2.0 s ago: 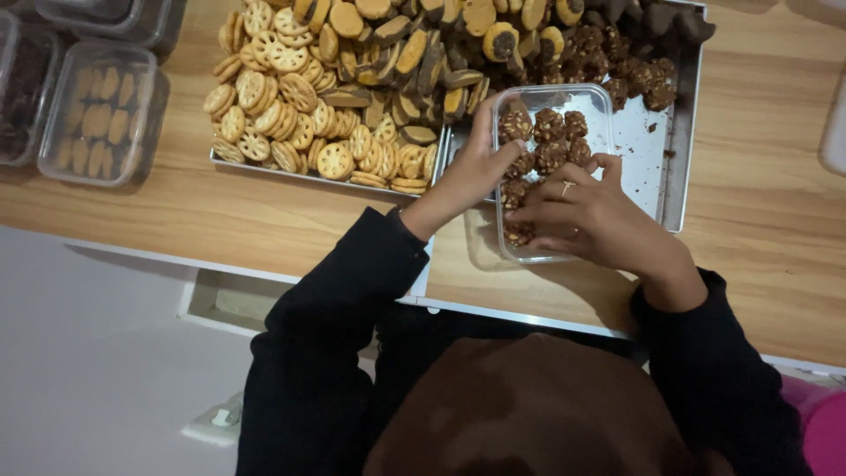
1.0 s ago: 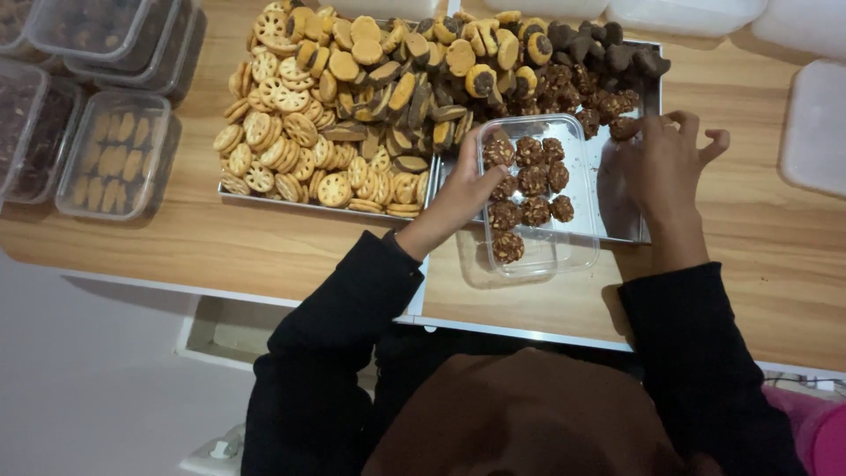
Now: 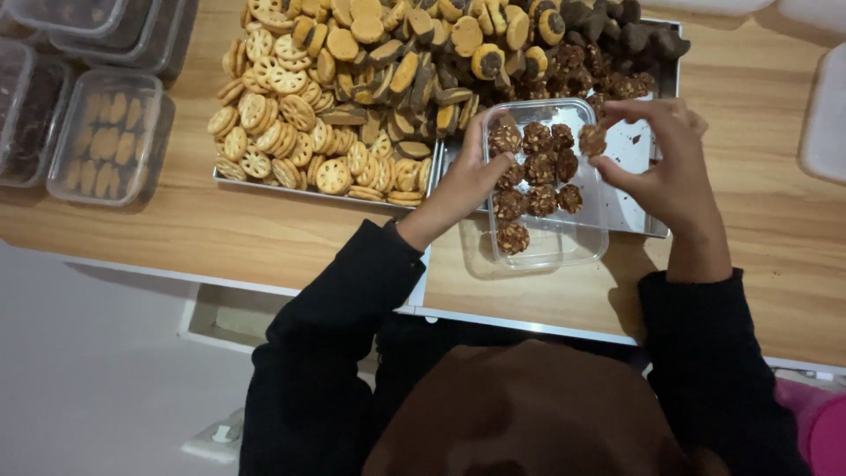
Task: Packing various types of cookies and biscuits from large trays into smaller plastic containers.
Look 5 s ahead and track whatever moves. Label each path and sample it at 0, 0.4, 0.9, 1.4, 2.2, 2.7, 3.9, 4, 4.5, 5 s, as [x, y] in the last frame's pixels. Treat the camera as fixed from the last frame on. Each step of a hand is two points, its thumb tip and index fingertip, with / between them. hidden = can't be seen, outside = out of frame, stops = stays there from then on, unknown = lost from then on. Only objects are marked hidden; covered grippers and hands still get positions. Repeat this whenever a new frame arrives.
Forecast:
chocolate nut cluster cookie: [592, 139] [563, 183] [546, 232] stops
chocolate nut cluster cookie: [598, 104] [598, 104] [598, 104] [598, 104] [598, 104] [598, 104] [598, 104] [598, 104] [602, 113] [605, 132]
right hand: [592, 160]/[606, 109] [566, 206]/[558, 171] [556, 247]/[537, 224] [550, 248]/[533, 230] [548, 251]/[535, 231] [558, 228]/[522, 248] [622, 147]/[600, 104] [616, 147]/[596, 104] [605, 149]/[596, 120] [601, 139]/[598, 129]

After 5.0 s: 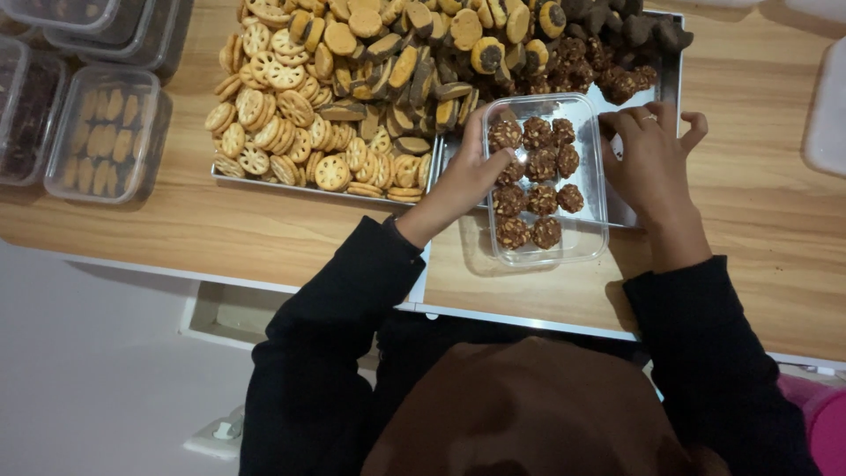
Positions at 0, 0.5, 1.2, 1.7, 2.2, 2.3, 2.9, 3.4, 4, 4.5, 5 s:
chocolate nut cluster cookie: [607, 126] [616, 118] [601, 166] [579, 234] [569, 230] stops
right hand: [602, 132]/[600, 122] [623, 126]/[621, 121] [617, 176]/[613, 149] [596, 242]/[585, 232] [588, 232]/[574, 226] [587, 237]/[572, 229] [582, 203]/[570, 206] [581, 179]/[568, 171] [599, 154]/[587, 144] [622, 133]/[622, 89] [614, 136]/[624, 85]

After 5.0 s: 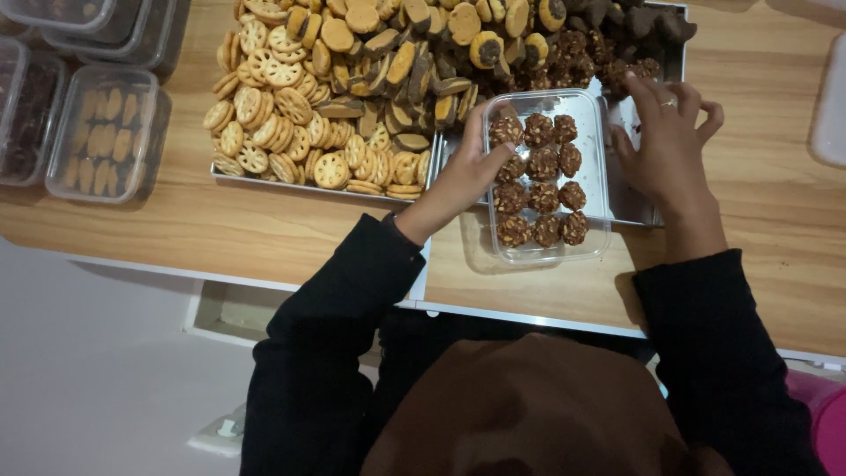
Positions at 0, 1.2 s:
chocolate nut cluster cookie: [617, 81] [614, 120]
right hand: [616, 131]/[627, 78] [609, 134]/[612, 118]

